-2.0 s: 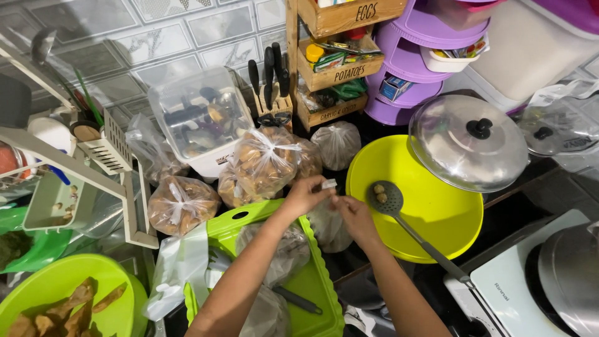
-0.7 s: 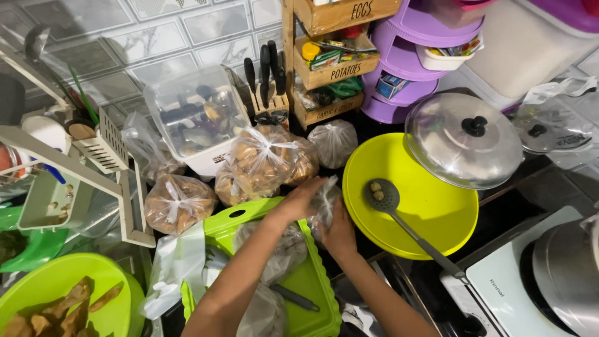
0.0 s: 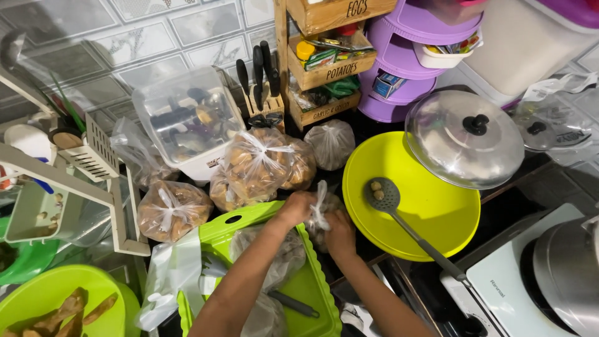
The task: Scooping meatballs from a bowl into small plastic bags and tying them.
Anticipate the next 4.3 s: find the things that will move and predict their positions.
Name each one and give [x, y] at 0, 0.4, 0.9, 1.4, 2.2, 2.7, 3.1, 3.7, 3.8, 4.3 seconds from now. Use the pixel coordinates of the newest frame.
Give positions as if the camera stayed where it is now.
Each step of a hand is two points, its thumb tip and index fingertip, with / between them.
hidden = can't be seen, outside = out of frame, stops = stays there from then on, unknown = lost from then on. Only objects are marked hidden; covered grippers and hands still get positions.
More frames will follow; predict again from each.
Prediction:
clear plastic bag of meatballs: [322, 217] [323, 215] [324, 222] [326, 222] [324, 227] [319, 229] [319, 232] [316, 232] stops
left hand: [315, 210]/[320, 203] [320, 203]/[316, 203] [326, 197]/[325, 199] [323, 195]/[326, 195] [319, 215]/[321, 207] [319, 214]/[316, 208] [318, 211]/[317, 208] [315, 201]/[317, 197] stops
right hand: [325, 219]/[325, 220] [326, 235]/[335, 228] [329, 220]/[323, 221] [335, 223]/[328, 220] [322, 219]/[323, 206] [324, 203]/[321, 201] [322, 199]/[319, 199] [312, 204]/[312, 201] [311, 207]/[312, 203] [315, 211]/[322, 205]

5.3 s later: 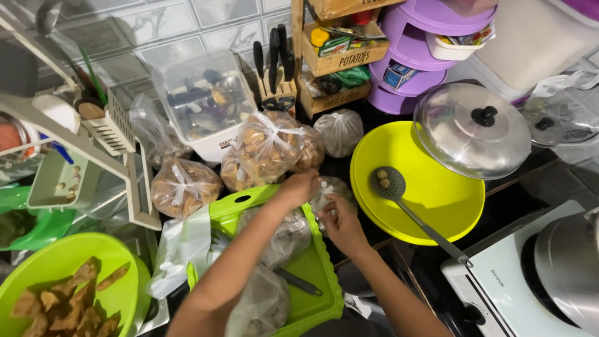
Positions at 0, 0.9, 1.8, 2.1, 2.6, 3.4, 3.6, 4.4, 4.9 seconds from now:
clear plastic bag of meatballs: [282, 235] [276, 236] [272, 241] [262, 235] [270, 244] [273, 240] [270, 249] [274, 243] [273, 243]
left hand: [317, 185]/[317, 182] [252, 218]/[254, 216] [237, 237]/[240, 219] [232, 218]/[220, 185] [220, 254]/[211, 248] [263, 218]/[264, 202] [269, 225]/[268, 206] [274, 229]/[274, 223] [269, 226]/[268, 221]
right hand: [325, 216]/[323, 201] [303, 215]/[300, 214] [304, 228]/[304, 226] [300, 210]/[302, 207] [312, 236]/[316, 228] [278, 222]/[282, 207] [274, 229]/[272, 213] [278, 219]/[275, 220] [275, 226]/[272, 226]

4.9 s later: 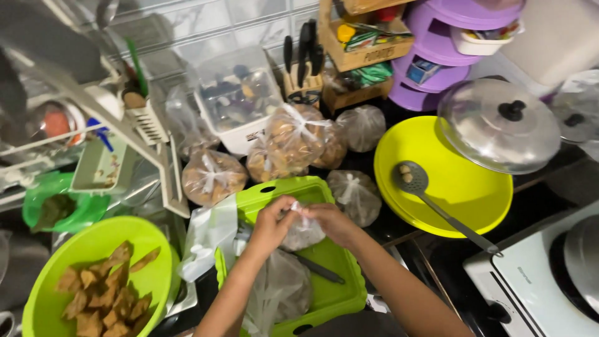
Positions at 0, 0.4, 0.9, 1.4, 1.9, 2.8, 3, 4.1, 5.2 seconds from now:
left hand: [297, 212]/[297, 206] [295, 210]/[294, 207] [264, 211]/[262, 211] [297, 244]/[256, 215] [298, 239]/[290, 203] [289, 225]/[285, 228] [289, 224]/[284, 229] [287, 208]/[291, 211] [293, 224]/[292, 208]
right hand: [303, 212]/[299, 213] [300, 216]/[300, 215] [332, 217]/[328, 219] [306, 251]/[307, 207] [306, 237]/[300, 207] [306, 226]/[303, 216] [307, 227]/[304, 217] [313, 230]/[308, 231] [302, 220]/[293, 213]

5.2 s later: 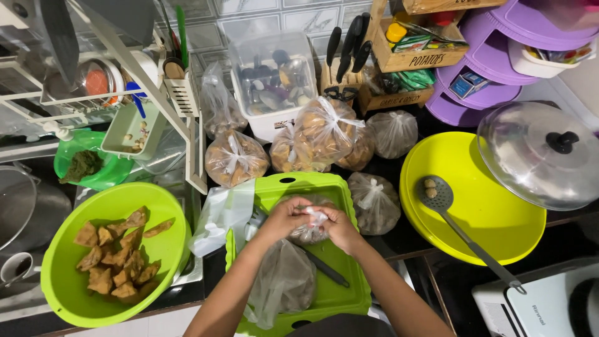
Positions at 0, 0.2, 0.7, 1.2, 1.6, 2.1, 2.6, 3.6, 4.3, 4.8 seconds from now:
clear plastic bag of meatballs: [285, 278] [285, 278] [285, 278] [285, 278] [285, 278] [285, 278] [285, 278] [270, 280] [289, 270] [291, 282]
left hand: [310, 219]/[311, 203] [313, 214]/[311, 206] [312, 213]/[309, 206] [308, 215]/[310, 209] [304, 208]/[303, 203] [303, 207]/[303, 207] [304, 208]/[302, 208] [247, 269]/[251, 251] [252, 267]/[257, 276] [276, 285]/[277, 284]
right hand: [318, 217]/[310, 208] [319, 218]/[315, 206] [316, 206]/[311, 201] [310, 199]/[306, 202] [302, 216]/[302, 204] [302, 218]/[311, 202] [311, 228]/[323, 235] [285, 316]/[280, 285] [330, 238]/[323, 233] [303, 291]/[316, 271]

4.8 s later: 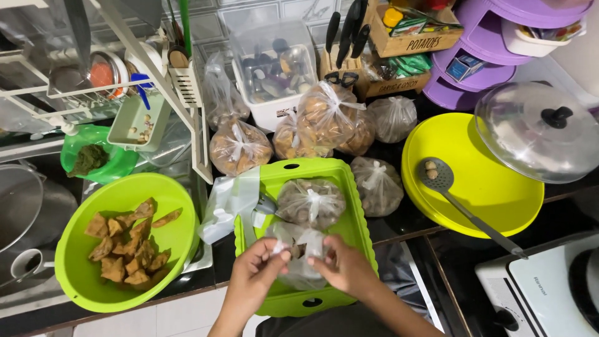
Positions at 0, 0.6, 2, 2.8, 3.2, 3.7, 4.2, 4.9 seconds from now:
left hand: [287, 254]/[287, 254] [249, 248]/[248, 251] [304, 250]/[301, 246] [293, 241]/[295, 240] [279, 234]/[277, 239] [265, 245]/[256, 228] [299, 279]/[288, 227] [283, 259]/[292, 246]
right hand: [312, 263]/[323, 245] [349, 249]/[346, 244] [308, 237]/[300, 229] [290, 269]/[301, 257] [310, 237]/[302, 236] [334, 247]/[332, 237] [295, 277]/[297, 226] [316, 254]/[301, 246]

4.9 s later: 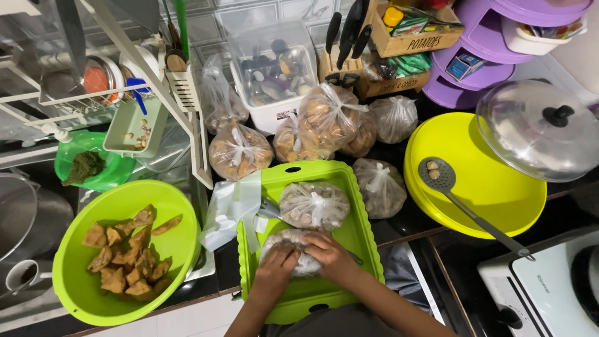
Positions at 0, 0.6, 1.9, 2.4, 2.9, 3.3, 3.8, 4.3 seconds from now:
left hand: [288, 265]/[297, 251] [279, 276]/[284, 264] [304, 260]/[306, 252] [298, 253]/[299, 250] [291, 251]/[293, 242] [288, 244]/[289, 240] [289, 237]/[288, 240] [285, 238]/[283, 239]
right hand: [322, 259]/[306, 251] [311, 275]/[314, 274] [309, 258]/[298, 251] [301, 240]/[297, 243] [295, 241]/[289, 243] [288, 249]/[285, 223] [282, 255]/[284, 227] [297, 253]/[296, 247]

